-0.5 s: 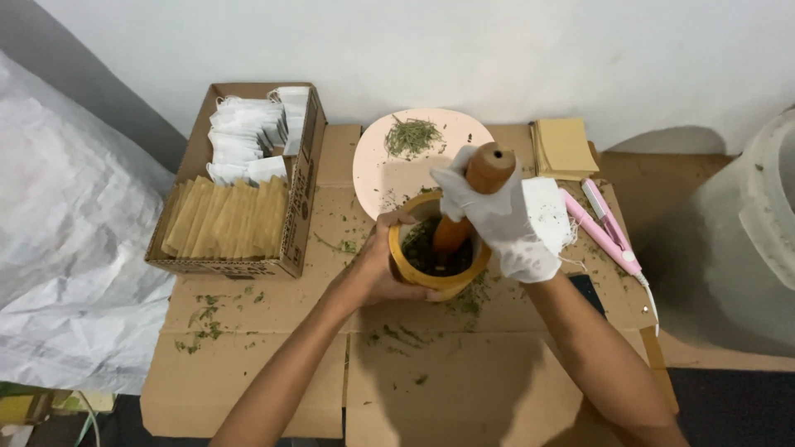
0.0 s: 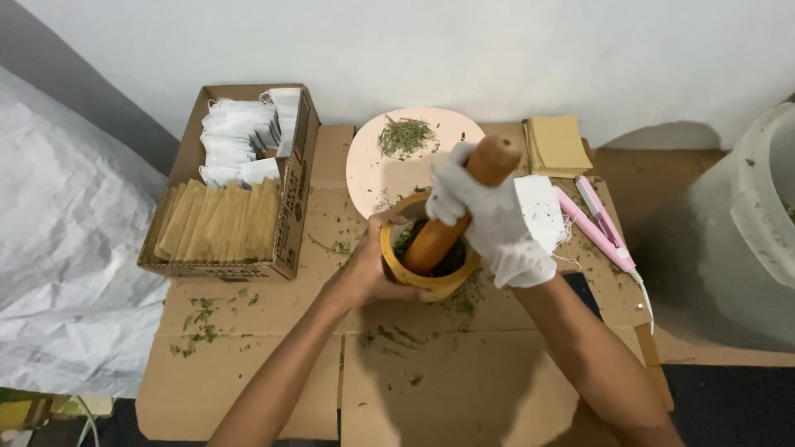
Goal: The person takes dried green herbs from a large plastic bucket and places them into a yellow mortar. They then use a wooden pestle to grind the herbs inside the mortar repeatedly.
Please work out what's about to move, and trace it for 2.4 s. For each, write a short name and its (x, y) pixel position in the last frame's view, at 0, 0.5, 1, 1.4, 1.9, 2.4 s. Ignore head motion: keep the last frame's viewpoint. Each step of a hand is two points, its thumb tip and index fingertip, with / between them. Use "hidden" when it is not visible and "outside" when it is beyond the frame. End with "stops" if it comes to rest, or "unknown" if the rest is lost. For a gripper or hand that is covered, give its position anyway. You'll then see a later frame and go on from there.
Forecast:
wooden pestle: (462, 207) (451, 219) (463, 211) (446, 218) (462, 222) (439, 223)
left hand: (430, 300)/(401, 229) (430, 302)/(400, 224) (427, 300)/(402, 225) (423, 300)/(399, 229) (424, 300)/(398, 227) (424, 298)/(399, 209)
right hand: (433, 167)/(451, 180) (397, 196)/(415, 212) (427, 186)/(443, 199) (395, 197)/(414, 210) (396, 220)/(422, 232) (396, 218)/(414, 222)

